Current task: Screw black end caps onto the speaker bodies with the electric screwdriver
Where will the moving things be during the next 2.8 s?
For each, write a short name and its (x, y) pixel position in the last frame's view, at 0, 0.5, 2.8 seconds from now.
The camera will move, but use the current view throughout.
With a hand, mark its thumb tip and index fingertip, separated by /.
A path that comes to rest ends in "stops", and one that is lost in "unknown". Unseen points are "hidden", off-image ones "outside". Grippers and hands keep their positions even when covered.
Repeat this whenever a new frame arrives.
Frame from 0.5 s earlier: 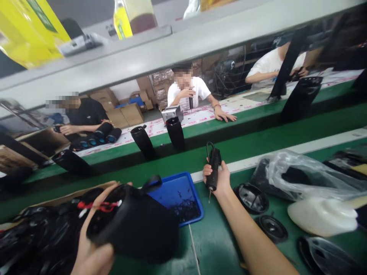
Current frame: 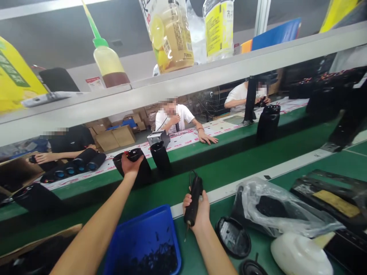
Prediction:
left hand: (140, 154)/(134, 151) (130, 177)/(128, 169) unknown

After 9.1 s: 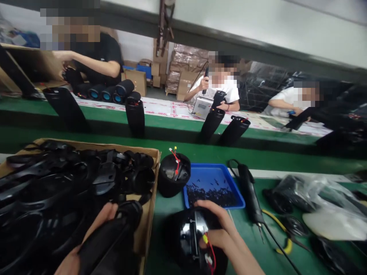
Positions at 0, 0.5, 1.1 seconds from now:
black cylindrical speaker body: (192, 241) (199, 238) (202, 239)
right hand: (211, 235)/(196, 209) outside/(219, 267) (228, 269)/(216, 245)

